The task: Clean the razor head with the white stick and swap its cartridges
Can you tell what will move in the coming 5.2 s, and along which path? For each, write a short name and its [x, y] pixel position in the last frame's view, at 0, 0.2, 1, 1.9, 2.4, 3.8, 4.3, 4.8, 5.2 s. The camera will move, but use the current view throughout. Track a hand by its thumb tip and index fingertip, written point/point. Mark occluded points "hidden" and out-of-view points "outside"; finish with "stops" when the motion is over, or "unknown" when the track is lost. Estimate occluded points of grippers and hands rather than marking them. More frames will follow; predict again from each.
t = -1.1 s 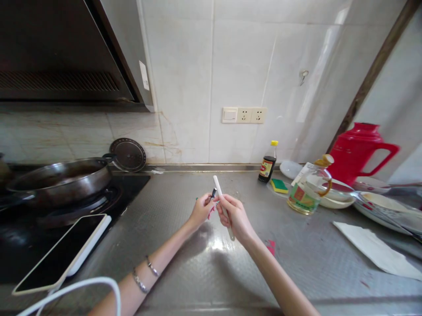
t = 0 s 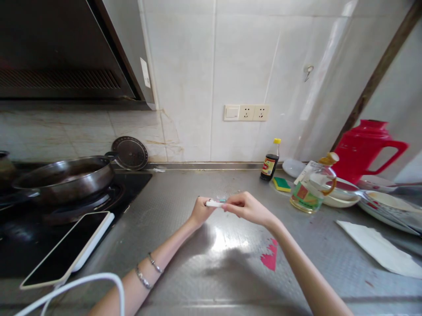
white stick-like toothbrush: [225, 205] [227, 206] [239, 208] [240, 196] [225, 190] [229, 190] [232, 187] [224, 210] [222, 217]
left hand: [221, 203]/[210, 212] [222, 206]/[210, 215] [222, 203]/[208, 213] [217, 197]/[207, 205] [213, 196]/[210, 203] [213, 191]/[215, 198] [213, 192]/[211, 197] stops
right hand: [223, 206]/[228, 215] [226, 207]/[232, 216] [237, 210]/[240, 217] [236, 195]/[237, 204] [220, 189]/[227, 197] [223, 189]/[222, 196] [228, 185]/[228, 192] [218, 195]/[218, 200] [218, 198]/[219, 205]

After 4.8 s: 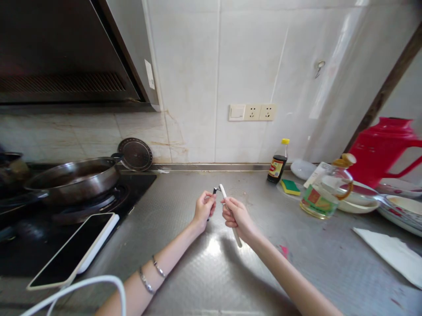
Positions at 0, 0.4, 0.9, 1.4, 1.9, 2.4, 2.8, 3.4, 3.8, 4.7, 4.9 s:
black and silver razor handle: [212, 202] [213, 204] [216, 203] [217, 200] [218, 199] [212, 209] [213, 212] [212, 213] [212, 211] stops
white stick-like toothbrush: [230, 215] [227, 223] [228, 220] [224, 229] [243, 211] [241, 227] [236, 233] [235, 232] [237, 231] [234, 199] [235, 199]
left hand: [217, 195]/[213, 200] [218, 196]/[215, 201] [221, 199]/[217, 203] [221, 199]/[216, 203] [223, 201]/[216, 202] [223, 209]/[211, 216] [223, 212]/[213, 219] [225, 212]/[214, 221] [223, 210]/[213, 219] [218, 200]/[216, 207] [218, 201]/[217, 207]
right hand: [224, 199]/[223, 204] [224, 202]/[224, 209] [223, 202]/[225, 211] [221, 207]/[222, 216] [239, 199]/[233, 200] [241, 230]/[234, 215] [234, 237]/[225, 219] [233, 235]/[224, 220] [236, 234]/[228, 219] [228, 197]/[223, 196] [228, 198]/[222, 196]

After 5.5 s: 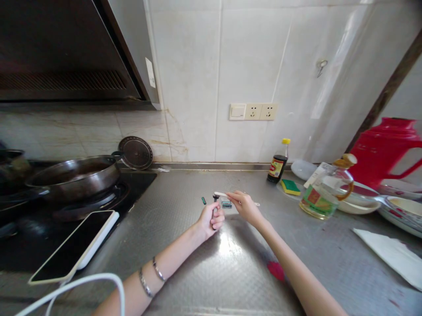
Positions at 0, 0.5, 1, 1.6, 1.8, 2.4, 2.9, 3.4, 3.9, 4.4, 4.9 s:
black and silver razor handle: [214, 209] [215, 210] [215, 207] [213, 208] [212, 208] [212, 207] [212, 207] [208, 202] [192, 192] [194, 193] [199, 195]
white stick-like toothbrush: [236, 199] [236, 199] [240, 198] [237, 204] [235, 210] [234, 217] [231, 216] [238, 215] [241, 217] [229, 217] [213, 221]
left hand: [219, 200]/[217, 207] [220, 202]/[219, 208] [221, 201]/[219, 208] [221, 199]/[217, 205] [220, 199]/[218, 205] [220, 199]/[218, 205] [221, 198]/[218, 205] [215, 194]/[212, 200] [200, 183]/[196, 190] [201, 184]/[197, 192] [206, 187]/[202, 195]
right hand: [230, 198]/[224, 196] [229, 198]/[223, 195] [230, 196]/[225, 193] [228, 195]/[225, 194] [224, 199]/[224, 200] [224, 202]/[224, 202] [224, 200]/[223, 200] [230, 199]/[231, 199] [233, 205]/[233, 203] [227, 203]/[228, 210] [216, 206]/[215, 207]

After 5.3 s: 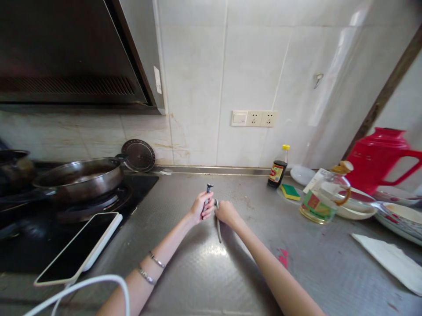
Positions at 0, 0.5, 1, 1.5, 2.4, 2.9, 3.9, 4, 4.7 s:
black and silver razor handle: [206, 200] [208, 202] [212, 207] [215, 211] [210, 204] [206, 202] [225, 206] [226, 207] [228, 212]
green razor cartridge: [228, 207] [228, 207] [229, 206] [229, 206] [225, 200] [222, 196] [227, 192] [227, 193] [230, 196]
left hand: [214, 193]/[209, 199] [216, 194]/[212, 201] [220, 199]/[216, 206] [223, 204]/[219, 210] [222, 199]/[218, 201] [217, 195]/[212, 200] [230, 206]/[227, 207] [232, 208]/[228, 208] [235, 210]/[228, 211]
right hand: [219, 210]/[218, 210] [226, 201]/[228, 205] [231, 205]/[228, 204] [231, 206]/[229, 207] [226, 199]/[223, 201] [227, 201]/[223, 196] [231, 195]/[229, 197] [232, 196]/[229, 198] [233, 197]/[231, 200]

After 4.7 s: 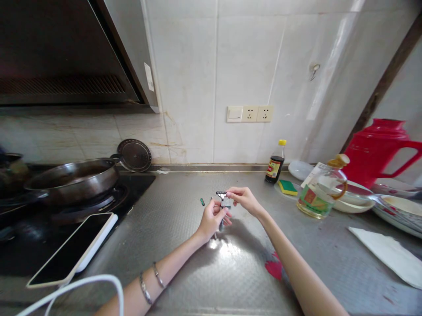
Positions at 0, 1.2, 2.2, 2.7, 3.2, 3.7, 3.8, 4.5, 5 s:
black and silver razor handle: [222, 210] [222, 210] [222, 213] [223, 212] [220, 208] [213, 200] [213, 200] [210, 202] [206, 207]
green razor cartridge: [222, 193] [220, 193] [220, 194] [219, 193] [219, 190] [213, 183] [212, 182] [208, 189] [205, 197]
left hand: [228, 207]/[222, 208] [229, 207]/[222, 208] [227, 205]/[222, 207] [228, 205]/[223, 206] [225, 202]/[221, 203] [214, 193]/[218, 194] [213, 193]/[218, 193] [198, 191]/[199, 188] [193, 194]/[196, 190]
right hand: [227, 195]/[225, 197] [227, 195]/[223, 198] [226, 195]/[224, 198] [226, 194]/[223, 198] [227, 192]/[222, 191] [219, 197]/[220, 205] [216, 201]/[220, 212] [212, 207]/[216, 214] [206, 209]/[210, 208]

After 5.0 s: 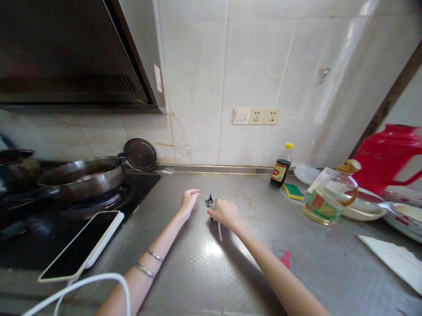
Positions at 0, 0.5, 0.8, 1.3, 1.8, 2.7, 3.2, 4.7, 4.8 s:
green razor cartridge: [207, 204] [207, 204] [207, 204] [207, 203] [207, 203] [223, 203] [229, 195] [232, 204] [232, 205]
left hand: [199, 195]/[202, 191] [200, 197]/[203, 193] [202, 204]/[204, 196] [207, 206]/[204, 194] [207, 205]/[205, 191] [224, 209]/[225, 196] [223, 203]/[222, 200] [219, 200]/[220, 203] [218, 200]/[220, 202]

